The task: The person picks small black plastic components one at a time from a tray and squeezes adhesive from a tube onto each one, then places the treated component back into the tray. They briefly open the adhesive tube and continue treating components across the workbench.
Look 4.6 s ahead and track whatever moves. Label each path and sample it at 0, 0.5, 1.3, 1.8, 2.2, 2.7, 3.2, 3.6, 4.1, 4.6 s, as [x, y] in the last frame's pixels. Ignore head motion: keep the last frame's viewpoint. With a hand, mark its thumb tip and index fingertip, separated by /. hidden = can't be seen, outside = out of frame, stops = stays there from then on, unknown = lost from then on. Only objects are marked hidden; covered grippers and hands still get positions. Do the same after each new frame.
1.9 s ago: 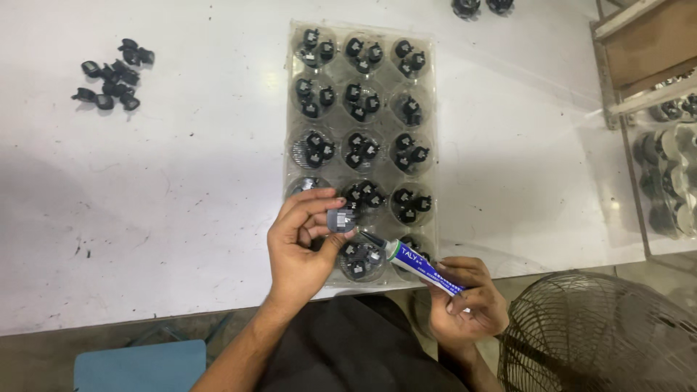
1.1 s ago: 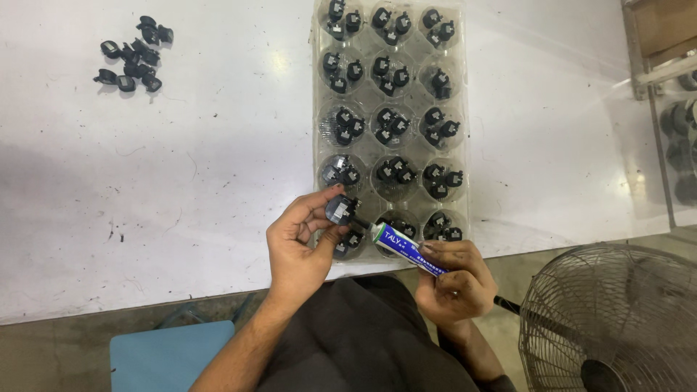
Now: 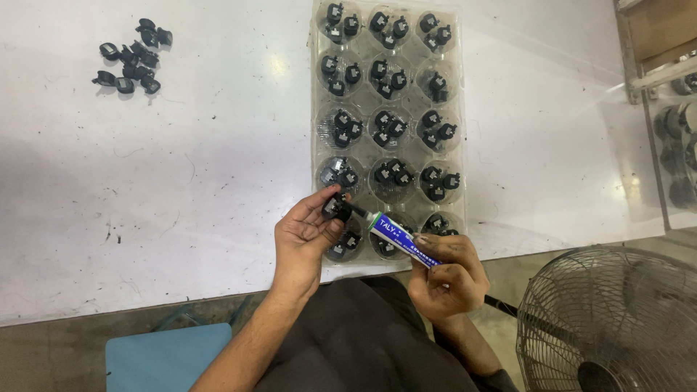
blue and white adhesive tube: [401, 238] [402, 240] [401, 245] [447, 242] [528, 251] [537, 234] [543, 223] [550, 223] [553, 224] [516, 218]
small black plastic component: [337, 208] [346, 219] [341, 223] [340, 189] [398, 95] [433, 72] [412, 76] [414, 84] [419, 79] [424, 74]
small black plastic component: [439, 94] [439, 94] [439, 94] [439, 94] [439, 94] [439, 94] [439, 94] [439, 94] [437, 86] [437, 157]
left hand: [343, 223]/[337, 190] [340, 230]/[347, 207] [329, 228]/[351, 211] [341, 198]/[340, 178] [402, 105]/[391, 88] [443, 73]/[425, 66] [410, 85]/[415, 65] [411, 98]/[411, 81] [438, 99]/[431, 67] [432, 173]/[432, 134]
right hand: [414, 246]/[439, 277] [417, 246]/[440, 278] [421, 258]/[442, 281] [451, 250]/[480, 280] [537, 263]/[555, 290] [545, 244]/[565, 265] [549, 231]/[570, 249] [553, 232]/[573, 250] [556, 236]/[574, 257] [515, 229]/[544, 253]

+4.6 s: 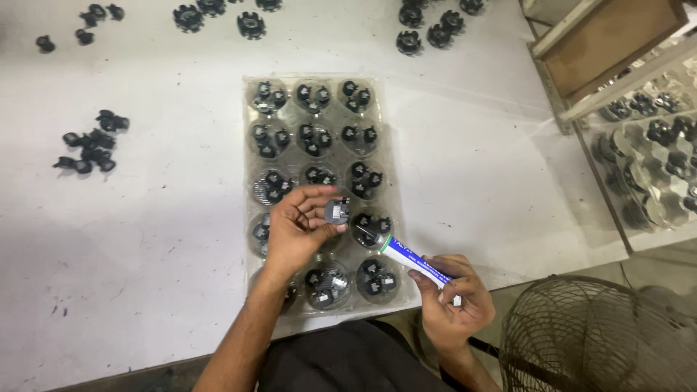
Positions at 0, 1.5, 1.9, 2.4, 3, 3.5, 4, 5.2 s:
blue and white adhesive tube: [416, 262] [311, 291] [307, 289] [311, 293] [352, 279] [450, 269] [462, 249] [385, 255]
small black plastic component: [338, 211] [244, 258] [253, 270] [257, 272] [284, 239] [353, 155] [353, 152] [355, 148]
small black plastic component: [370, 135] [370, 135] [370, 135] [370, 135] [370, 135] [370, 135] [370, 135] [278, 231]
left hand: [341, 225]/[334, 190] [254, 271]/[245, 238] [251, 278]/[261, 251] [249, 280]/[270, 258] [284, 248]/[285, 227] [362, 163]/[345, 159] [365, 158]/[340, 156] [289, 244]/[276, 216]
right hand: [417, 273]/[443, 295] [321, 295]/[343, 324] [316, 296]/[338, 325] [321, 295]/[343, 326] [358, 288]/[383, 317] [452, 277]/[472, 302] [465, 259]/[485, 277] [391, 265]/[418, 277]

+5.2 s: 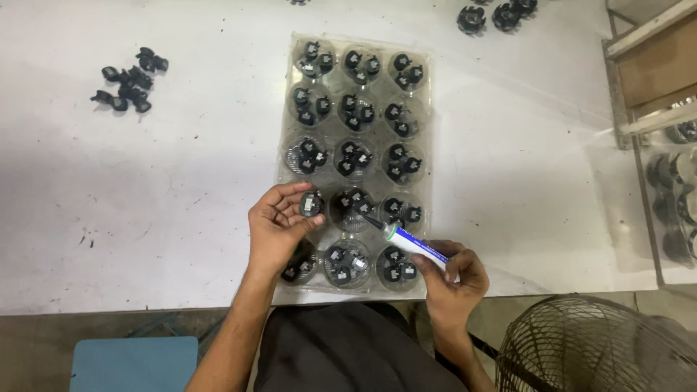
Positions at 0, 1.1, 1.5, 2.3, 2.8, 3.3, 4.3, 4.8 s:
blue and white adhesive tube: [416, 246] [333, 290] [334, 287] [333, 286] [330, 284] [420, 281] [510, 269] [451, 250]
small black plastic component: [311, 204] [245, 262] [246, 258] [256, 269] [251, 269] [311, 195] [415, 121] [403, 117]
left hand: [319, 217]/[311, 187] [271, 272]/[265, 232] [273, 269]/[265, 229] [271, 274]/[286, 245] [263, 270]/[287, 246] [322, 207]/[317, 182] [408, 120]/[406, 117] [225, 176]/[222, 163]
right hand: [420, 258]/[448, 275] [346, 292]/[366, 325] [349, 290]/[368, 325] [342, 289]/[364, 326] [340, 288]/[363, 324] [418, 289]/[439, 322] [512, 277]/[530, 303] [449, 256]/[472, 284]

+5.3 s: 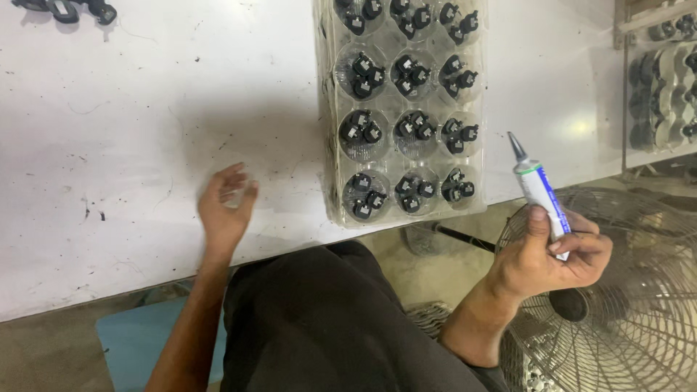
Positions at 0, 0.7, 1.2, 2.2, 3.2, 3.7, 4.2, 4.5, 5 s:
blue and white adhesive tube: [543, 201] [519, 244] [491, 236] [145, 190] outside outside stops
stack of filled clear plastic trays: [409, 76] [407, 72] [434, 55] [430, 60] stops
left hand: [257, 183]/[243, 162] [338, 138]/[326, 114] [383, 115]/[360, 96] [1, 237]/outside outside outside stops
right hand: [540, 209]/[562, 245] [517, 251]/[532, 275] [487, 243]/[505, 264] [160, 200]/[192, 206] [16, 12]/outside [56, 18]/outside [48, 5]/outside outside outside

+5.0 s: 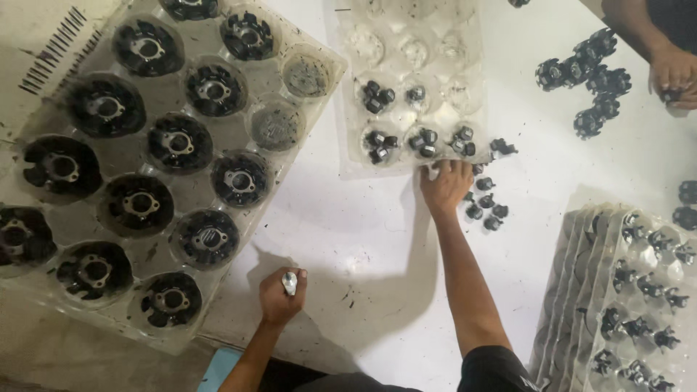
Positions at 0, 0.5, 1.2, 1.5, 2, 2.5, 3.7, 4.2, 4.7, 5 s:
blue and white adhesive tube: [290, 283] [275, 280] [265, 300] [278, 292] [283, 287] [305, 295] [277, 348] [273, 350] outside outside
mostly empty clear plastic tray: [414, 65] [407, 147] [400, 172] [400, 172] [400, 172] [400, 172] [371, 224] [387, 223] [567, 273] [634, 317]
small black plastic component: hidden hidden [409, 340] [408, 336] [415, 334] [401, 283] hidden hidden hidden hidden
left hand: [309, 261]/[306, 266] [294, 256]/[299, 259] [282, 272]/[290, 277] [298, 270]/[302, 274] [303, 271]/[307, 276] [338, 290]/[325, 302] [299, 328]/[289, 335] [303, 337]/[292, 346] [462, 381]/outside outside
right hand: [425, 161]/[439, 157] [381, 264]/[381, 259] [480, 256]/[420, 223] [384, 331]/[403, 324] [396, 325]/[404, 323] [393, 292]/[405, 290] [443, 202]/[454, 184] [467, 181]/[471, 175] [654, 242]/[668, 241] outside

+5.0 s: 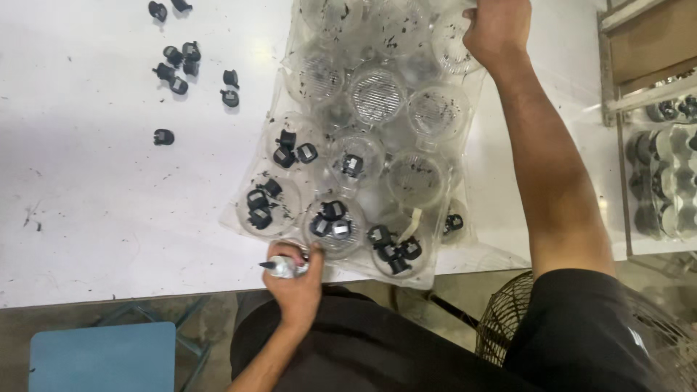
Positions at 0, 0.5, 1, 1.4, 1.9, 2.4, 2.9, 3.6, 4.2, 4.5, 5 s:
blue and white adhesive tube: [283, 267] [366, 264] [233, 291] [165, 305] [94, 290] [126, 243] [144, 240] [104, 264] [155, 229] [146, 244] [79, 294]
bunch of small black components: [230, 88] [230, 88] [230, 88] [221, 74] [161, 137] [260, 133] [337, 108] stops
bunch of small black components: [182, 59] [182, 59] [182, 59] [182, 59] [182, 59] [182, 59] [182, 59] [212, 110] [452, 156] [439, 161] [439, 161]
bunch of small black components: hidden hidden hidden hidden hidden [157, 89] [157, 89] [157, 89] [157, 89] [157, 89] [170, 75]
left hand: [315, 246]/[299, 262] [390, 257]/[374, 266] [261, 273]/[250, 287] [191, 282]/[185, 296] [114, 267]/[124, 279] [148, 230]/[152, 240] [167, 227]/[172, 239] [129, 248]/[134, 258] [181, 221]/[182, 231] [171, 234]/[173, 245] [106, 271]/[114, 281]
right hand: [467, 18]/[473, 13] [379, 93]/[381, 79] [255, 126]/[252, 92] [183, 113]/[207, 56] [137, 137]/[148, 111] [237, 129]/[250, 131] [249, 89]/[278, 60] [205, 102]/[214, 90] [445, 147]/[467, 147] [306, 112]/[344, 74] [141, 78]/[151, 52]

